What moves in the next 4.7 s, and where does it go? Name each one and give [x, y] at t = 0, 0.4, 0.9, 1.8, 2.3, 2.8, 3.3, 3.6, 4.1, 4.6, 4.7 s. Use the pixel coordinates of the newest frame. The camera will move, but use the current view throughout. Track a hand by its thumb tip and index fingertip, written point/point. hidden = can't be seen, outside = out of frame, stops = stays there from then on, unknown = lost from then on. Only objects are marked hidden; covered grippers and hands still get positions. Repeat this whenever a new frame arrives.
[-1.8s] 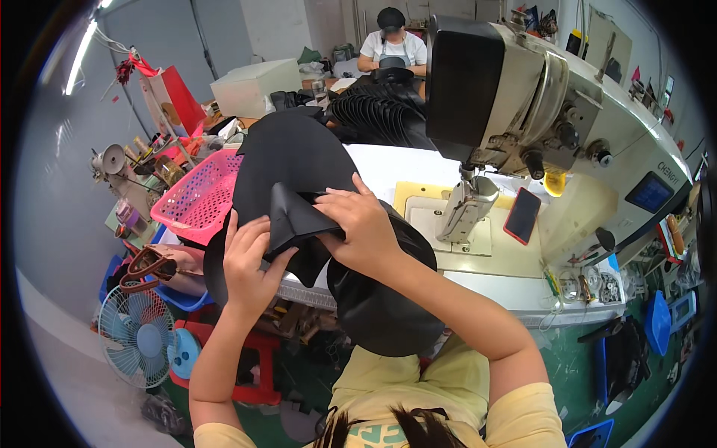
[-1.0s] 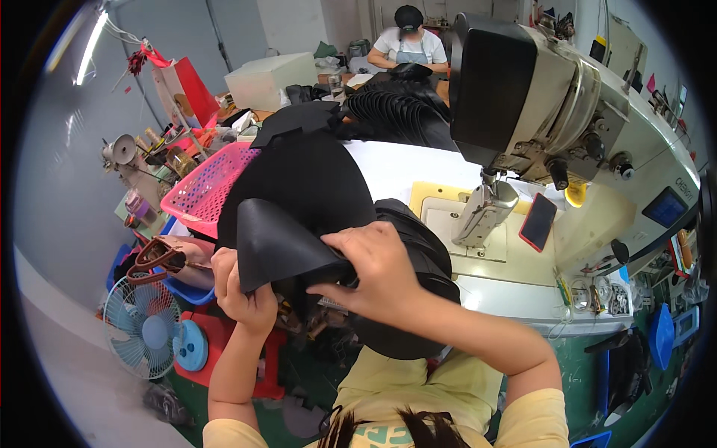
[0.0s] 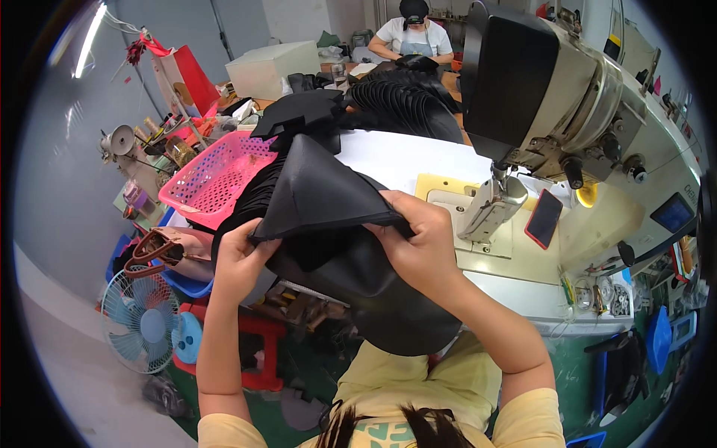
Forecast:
bunch of black leather pieces: [330, 218] [337, 231] [411, 362] [405, 335] [385, 209] [384, 217] [381, 223] [392, 234] stops
stack of black leather pieces: [403, 297] [403, 297] [403, 297] [395, 235] [378, 149] stops
left hand: [273, 242]/[275, 225] [244, 239]/[243, 212] [372, 343]/[387, 305] [372, 305]/[388, 270] [363, 209]/[351, 176] [351, 190]/[349, 170] [355, 201]/[359, 166] [353, 202]/[360, 173] [356, 200]/[356, 184] [372, 212]/[367, 170] [371, 212]/[368, 170]
right hand: [374, 225]/[365, 198] [397, 208]/[397, 195] [447, 346]/[441, 312] [443, 317]/[429, 281] [409, 226]/[417, 194] [382, 224]/[385, 197] [396, 221]/[394, 206] [372, 254]/[366, 227] [368, 263]/[377, 219] [411, 208]/[407, 174] [415, 204]/[409, 173]

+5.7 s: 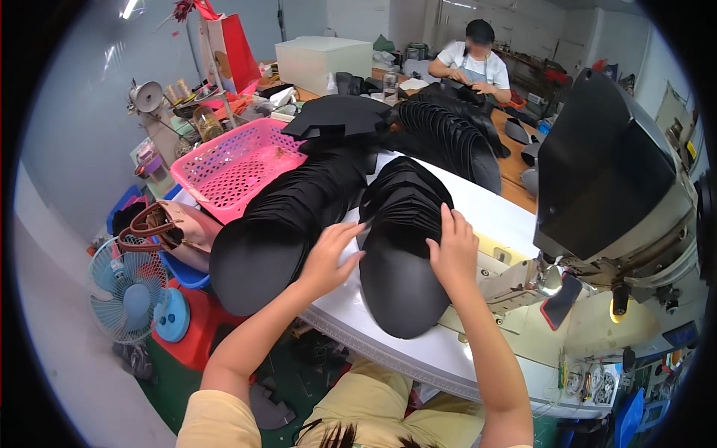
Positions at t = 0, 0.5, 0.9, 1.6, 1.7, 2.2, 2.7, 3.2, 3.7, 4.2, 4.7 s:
bunch of black leather pieces: [263, 252] [267, 255] [280, 278] [260, 260] [260, 265] [211, 268] [338, 330] [339, 350] [342, 377] [369, 348] [358, 317]
left hand: [354, 252]/[358, 221] [268, 211]/[277, 192] [291, 226]/[288, 208] [241, 181]/[253, 180] [222, 202]/[239, 189] [115, 344]/[133, 268] [262, 348]/[287, 337] [248, 353]/[294, 350] [263, 422]/[303, 410] outside/[339, 409] [337, 385]/[337, 374]
right hand: [434, 240]/[444, 207] [310, 312]/[307, 288] [306, 226]/[289, 234] [259, 240]/[243, 239] [261, 242]/[246, 233] [214, 282]/[209, 247] [291, 349]/[316, 351] [282, 411]/[313, 381] [320, 445]/[320, 402] [398, 405]/[378, 388] [390, 381]/[389, 350]

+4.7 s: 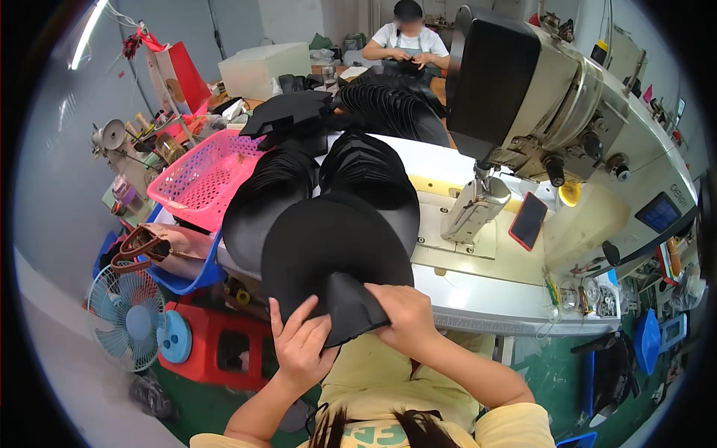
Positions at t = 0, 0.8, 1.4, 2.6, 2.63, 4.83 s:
bunch of black leather pieces: [336, 269] [350, 261] [364, 274] [374, 261] [373, 256] [380, 233]
left hand: [330, 333]/[326, 318] [321, 309]/[314, 293] [338, 324]/[333, 305] [346, 233]/[347, 197] [346, 227]/[348, 193] [365, 236]/[359, 219]
right hand: [378, 317]/[367, 283] [383, 314]/[380, 284] [410, 317]/[399, 290] [410, 253]/[406, 251] [410, 248]/[407, 247] [564, 404]/[557, 406]

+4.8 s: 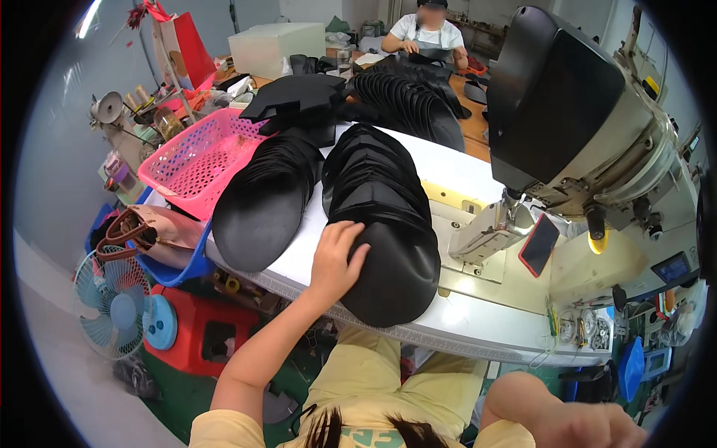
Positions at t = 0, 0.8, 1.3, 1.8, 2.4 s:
bunch of black leather pieces: [387, 255] [378, 260] [371, 255] stops
bunch of black leather pieces: [261, 216] [261, 216] [268, 217] [275, 266] [248, 264]
stack of black leather pieces: [290, 151] [290, 151] [290, 151] [276, 178] [261, 181]
left hand: [366, 248]/[361, 229] [391, 252]/[382, 231] [250, 180]/[250, 171] [254, 234]/[248, 221] [178, 206]/[213, 221]
right hand: outside [418, 297]/[423, 275] [399, 317]/[400, 298] [273, 205]/[264, 227] [236, 222]/[227, 221]

